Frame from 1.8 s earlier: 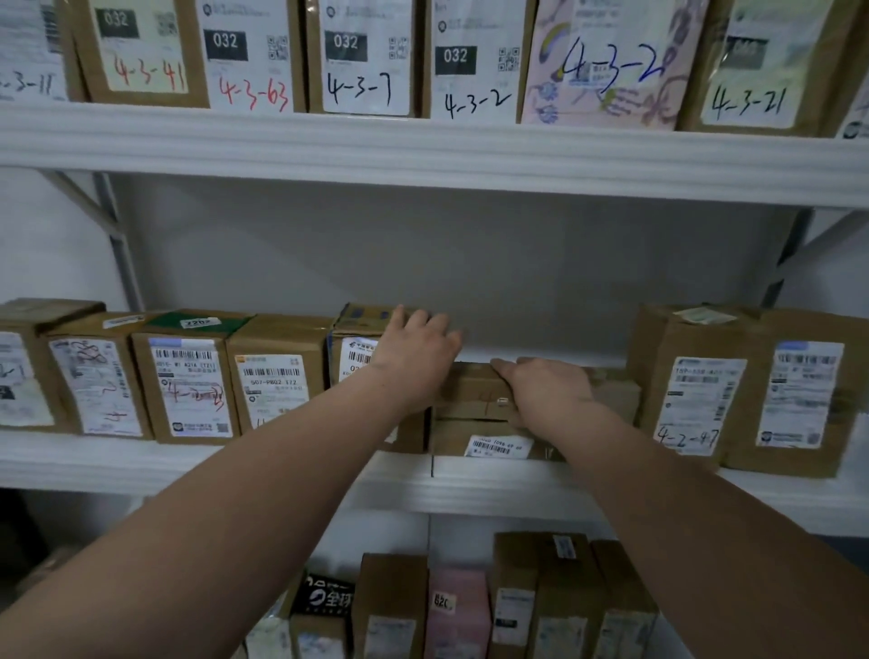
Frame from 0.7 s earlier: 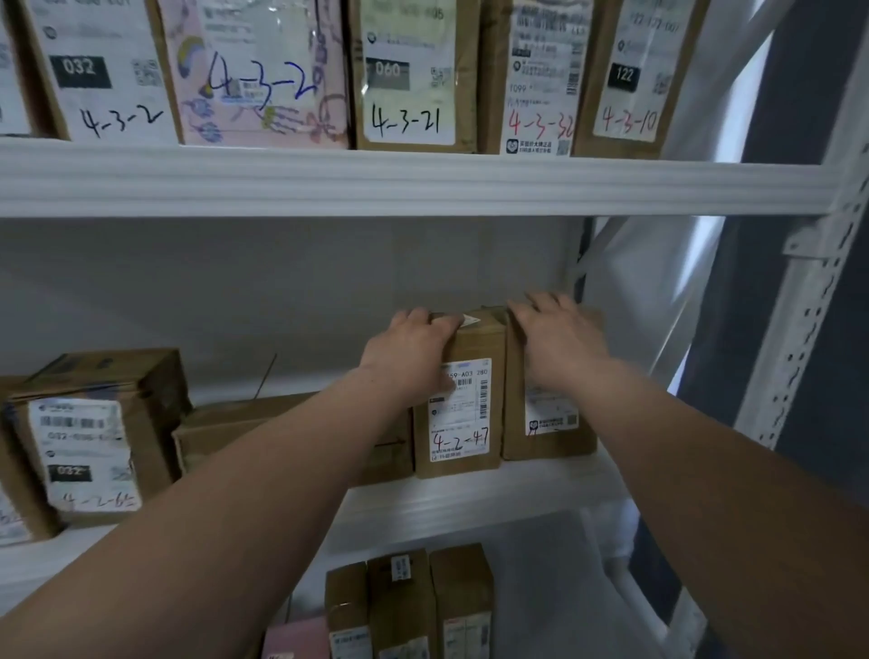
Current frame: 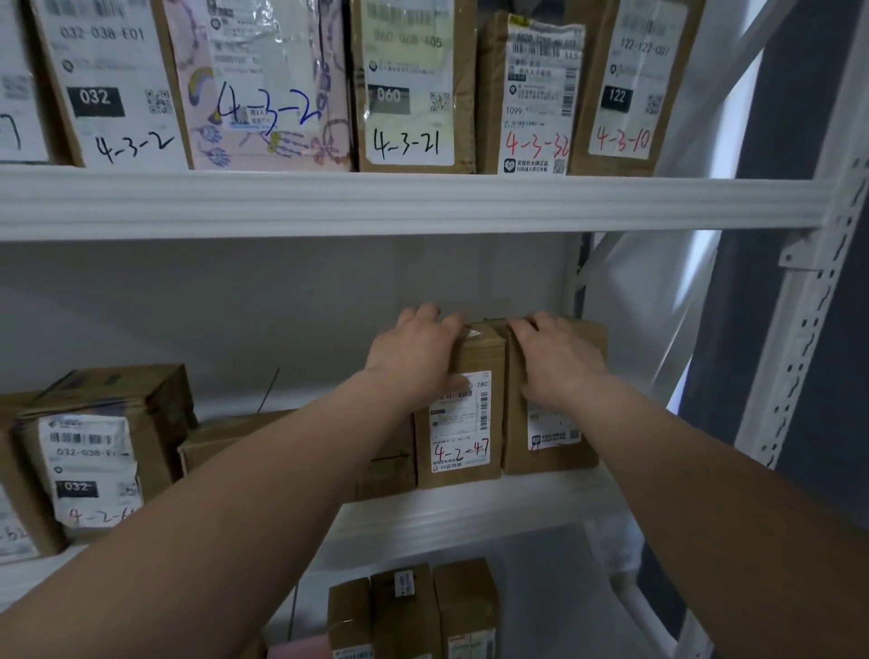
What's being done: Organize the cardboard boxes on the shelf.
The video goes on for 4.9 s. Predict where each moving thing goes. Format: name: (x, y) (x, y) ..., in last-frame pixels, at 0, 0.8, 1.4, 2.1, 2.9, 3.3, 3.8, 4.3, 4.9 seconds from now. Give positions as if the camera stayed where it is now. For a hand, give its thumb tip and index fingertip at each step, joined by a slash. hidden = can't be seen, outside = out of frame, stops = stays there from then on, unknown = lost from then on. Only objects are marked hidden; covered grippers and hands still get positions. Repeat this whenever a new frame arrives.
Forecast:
tall brown box marked 4-3-10: (635, 82) (635, 82) (635, 82) (625, 73) (600, 100) (598, 91) (619, 78) (630, 74) (630, 74)
brown box marked 4-2-47: (459, 408) (458, 371) stops
brown box with blue-striped white label: (553, 401) (543, 361) stops
left hand: (466, 377)/(463, 313) (487, 173)/(451, 149) (459, 176)/(430, 168) (496, 116)/(486, 82) (607, 36)/(576, 30) (585, 43)/(561, 44) (530, 27)/outside (380, 122)/(389, 122) (292, 108)/(294, 137)
right hand: (528, 375)/(510, 313) (499, 163)/(506, 149) (471, 176)/(465, 162) (551, 106)/(567, 109) (677, 57)/(652, 77) (681, 31)/(664, 60) outside (460, 127)/(435, 127) (369, 113)/(358, 116)

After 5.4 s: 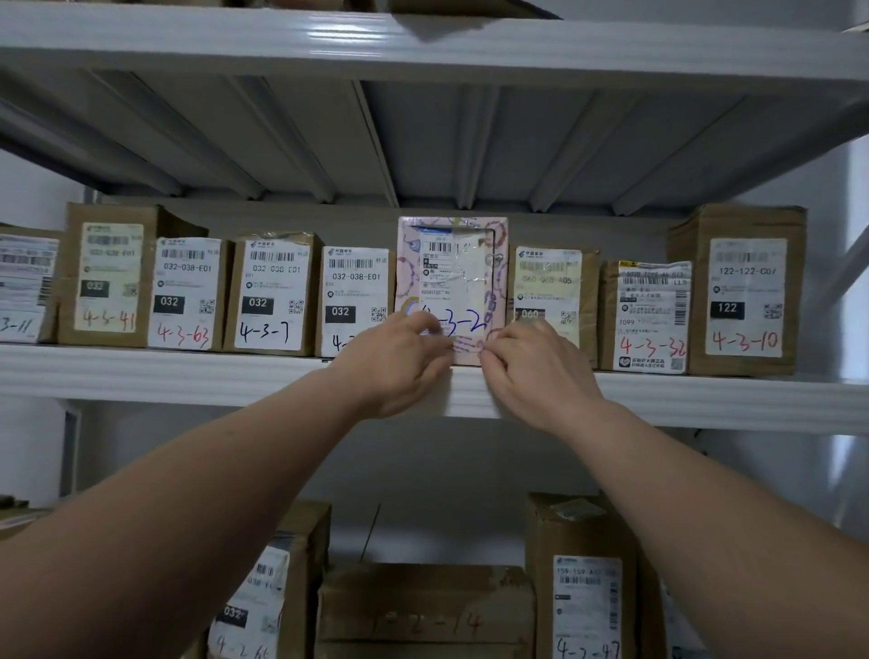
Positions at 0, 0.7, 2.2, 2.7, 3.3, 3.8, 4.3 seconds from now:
brown box marked 4-3-41: (113, 276) (113, 276) (113, 276) (126, 278) (136, 279) (115, 277) (114, 277)
left hand: (454, 353)/(452, 350) (306, 354)/(293, 360) (105, 313)/(128, 296) (49, 223)/(62, 190) (64, 239)/(88, 231) (60, 241)/(85, 224) (54, 236)/(91, 222)
right hand: (485, 342)/(486, 351) (331, 357)/(352, 372) (147, 313)/(180, 299) (125, 225)/(144, 190) (143, 217)/(153, 192) (126, 209)/(144, 186) (141, 236)/(150, 191)

